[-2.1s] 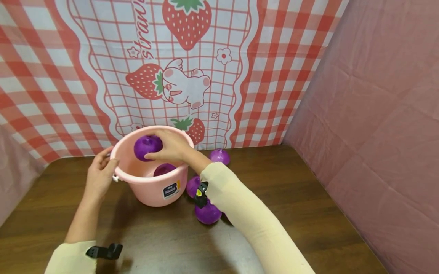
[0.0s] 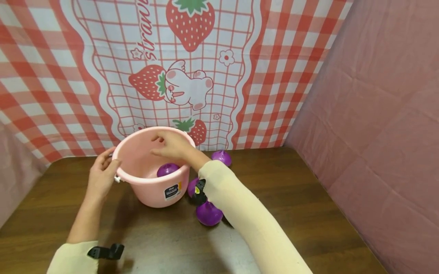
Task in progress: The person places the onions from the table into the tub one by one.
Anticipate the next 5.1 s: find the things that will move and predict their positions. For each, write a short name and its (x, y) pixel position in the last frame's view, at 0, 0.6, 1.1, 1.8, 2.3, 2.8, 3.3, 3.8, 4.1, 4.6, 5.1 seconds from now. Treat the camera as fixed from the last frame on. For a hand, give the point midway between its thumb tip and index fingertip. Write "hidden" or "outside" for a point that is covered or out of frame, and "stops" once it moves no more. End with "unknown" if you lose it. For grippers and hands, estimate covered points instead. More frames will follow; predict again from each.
right hand: (156, 146) (177, 130) (207, 133) (222, 144) (230, 152) (228, 155) (226, 157) (225, 158) (224, 157) (227, 158) (234, 156)

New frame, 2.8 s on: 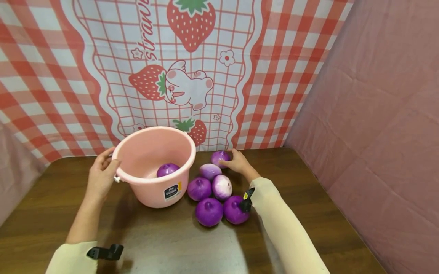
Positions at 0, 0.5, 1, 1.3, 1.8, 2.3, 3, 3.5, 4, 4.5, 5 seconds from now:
light purple onion: (221, 159) (220, 159) (219, 159) (219, 159) (222, 159) (229, 158) (234, 156) (235, 153) (235, 150) (233, 148) (227, 146)
right hand: (228, 156) (226, 157) (225, 158) (224, 158) (227, 159) (234, 157) (240, 154) (243, 151) (242, 149) (240, 147) (234, 144)

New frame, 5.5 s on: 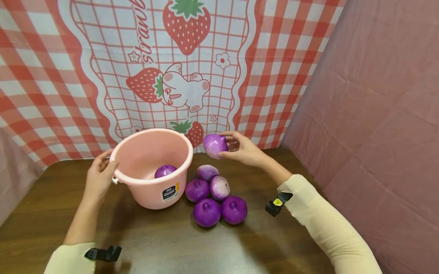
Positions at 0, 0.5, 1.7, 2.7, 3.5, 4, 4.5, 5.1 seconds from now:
light purple onion: (215, 145) (203, 142) (176, 137) (158, 142) (152, 143) (150, 143) (146, 176) (146, 176)
right hand: (223, 144) (213, 142) (188, 137) (170, 141) (163, 142) (161, 142) (160, 144) (165, 142)

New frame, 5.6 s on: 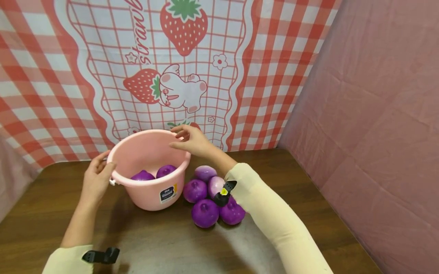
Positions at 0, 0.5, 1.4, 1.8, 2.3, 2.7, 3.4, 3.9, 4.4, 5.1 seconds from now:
right hand: (176, 138) (190, 141) (211, 157) (217, 166) (224, 175) (228, 180) (230, 187) (232, 192) (235, 197) (237, 203)

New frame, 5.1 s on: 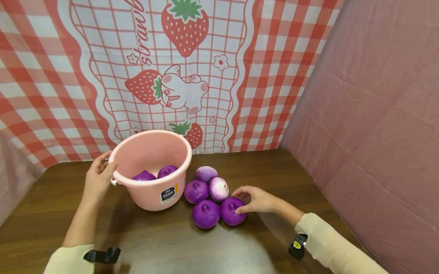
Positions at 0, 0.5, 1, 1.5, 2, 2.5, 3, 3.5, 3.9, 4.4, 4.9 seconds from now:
dark purple onion: (233, 212) (232, 211) (232, 211) (235, 209) (237, 202) (236, 196) (233, 187) (225, 176) (221, 169) (216, 158) (208, 152)
right hand: (238, 204) (237, 206) (237, 206) (239, 204) (241, 197) (241, 192) (238, 183) (231, 172) (227, 166) (223, 154) (215, 149)

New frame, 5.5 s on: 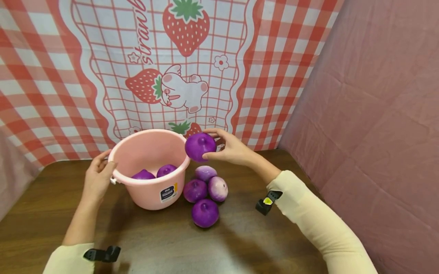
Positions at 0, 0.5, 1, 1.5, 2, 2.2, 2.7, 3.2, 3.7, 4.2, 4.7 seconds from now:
dark purple onion: (200, 147) (193, 144) (184, 141) (177, 140) (169, 141) (166, 142) (162, 141) (160, 142) (156, 142) (153, 141) (151, 139)
right hand: (207, 144) (199, 141) (191, 138) (184, 136) (176, 138) (174, 138) (169, 137) (166, 138) (162, 138) (159, 137) (157, 135)

